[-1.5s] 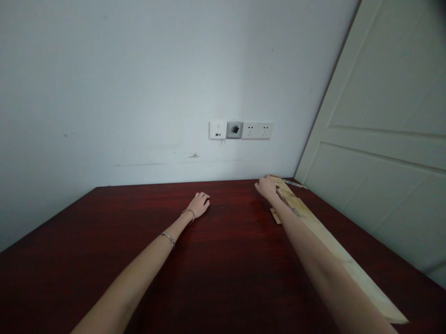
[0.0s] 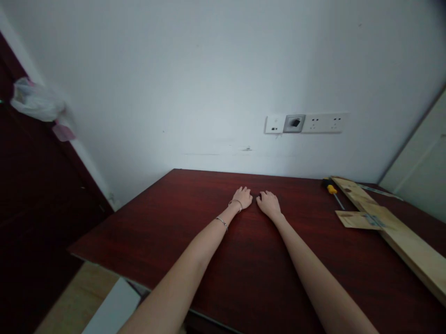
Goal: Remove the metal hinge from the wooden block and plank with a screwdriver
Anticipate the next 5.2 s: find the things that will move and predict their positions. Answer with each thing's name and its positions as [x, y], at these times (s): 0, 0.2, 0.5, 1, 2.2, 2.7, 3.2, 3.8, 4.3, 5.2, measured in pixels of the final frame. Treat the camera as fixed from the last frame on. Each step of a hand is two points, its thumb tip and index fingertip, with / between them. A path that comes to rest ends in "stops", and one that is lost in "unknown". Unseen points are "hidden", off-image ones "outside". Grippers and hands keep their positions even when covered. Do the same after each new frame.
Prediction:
wooden plank with hinged block: [394, 229] [394, 229] [394, 229] [394, 229] [394, 229] [394, 229] [394, 229] [394, 229] [394, 229] [410, 233]
left hand: [251, 196]/[250, 191] [251, 196]/[250, 192] [251, 196]/[250, 192] [251, 196]/[251, 191] [251, 195]/[250, 191] [251, 196]/[251, 191] [250, 195]/[251, 191] [259, 193]/[259, 190] [338, 221]/[335, 205] [354, 226]/[352, 216]

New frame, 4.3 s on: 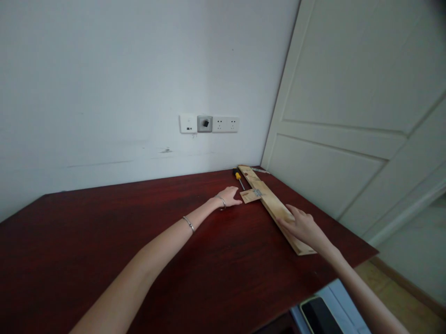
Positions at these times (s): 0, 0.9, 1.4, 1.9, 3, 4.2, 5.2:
wooden plank with hinged block: [270, 200] [270, 199] [260, 196] [206, 212] [176, 229] [177, 230] [178, 226]
left hand: [241, 203]/[239, 191] [250, 203]/[249, 196] [237, 203]/[237, 187] [180, 222]/[186, 199] [149, 238]/[159, 214] [153, 238]/[163, 208] [154, 198]/[155, 193]
right hand: [279, 218]/[286, 206] [282, 226]/[289, 213] [272, 229]/[280, 215] [215, 252]/[223, 234] [180, 271]/[193, 248] [179, 273]/[196, 246] [237, 177]/[243, 178]

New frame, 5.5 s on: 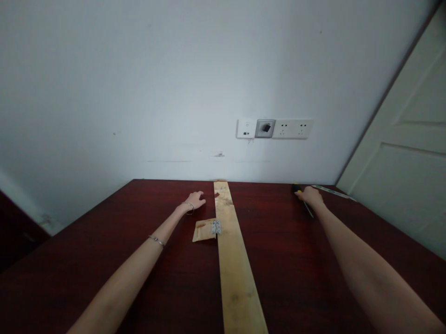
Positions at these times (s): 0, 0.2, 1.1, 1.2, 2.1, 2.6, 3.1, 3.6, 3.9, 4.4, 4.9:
yellow and black screwdriver: [299, 194] [297, 192] [225, 184] [221, 187] [219, 190] [217, 192] [216, 193] [219, 193] [220, 192] [218, 193] [216, 193]
left hand: [205, 200]/[204, 195] [204, 198]/[204, 194] [208, 247]/[214, 218] [209, 247]/[213, 221] [208, 244]/[212, 223] stops
right hand: [296, 193]/[304, 194] [296, 194]/[301, 194] [226, 183]/[233, 174] [222, 186]/[229, 177] unknown

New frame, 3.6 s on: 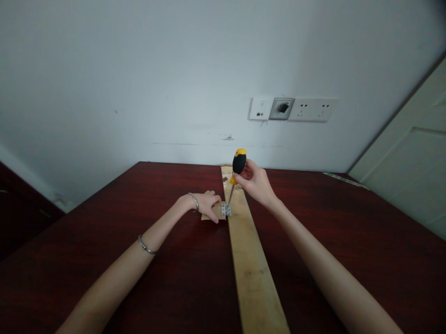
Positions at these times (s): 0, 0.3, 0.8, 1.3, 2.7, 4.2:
right hand: [234, 174]/[235, 167] [235, 174]/[244, 148] [231, 168]/[236, 150] [229, 166]/[229, 148] [232, 166]/[228, 147] [229, 168]/[228, 149]

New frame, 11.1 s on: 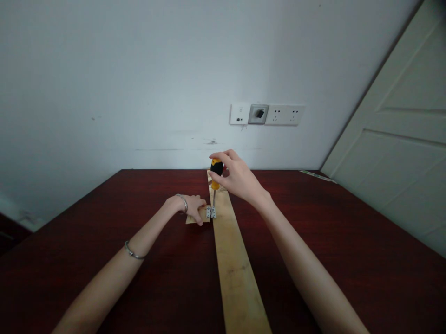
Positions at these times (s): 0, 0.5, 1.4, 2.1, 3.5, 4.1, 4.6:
yellow and black screwdriver: [216, 182] [213, 183] [215, 181] [224, 175] [247, 203] stops
left hand: [200, 227]/[205, 209] [201, 228]/[206, 208] [203, 228]/[207, 208] [202, 229]/[207, 209] [213, 209]/[212, 211] stops
right hand: [213, 173]/[210, 159] [208, 174]/[208, 160] [214, 172]/[209, 156] [223, 163]/[224, 146] [241, 189]/[241, 185] stops

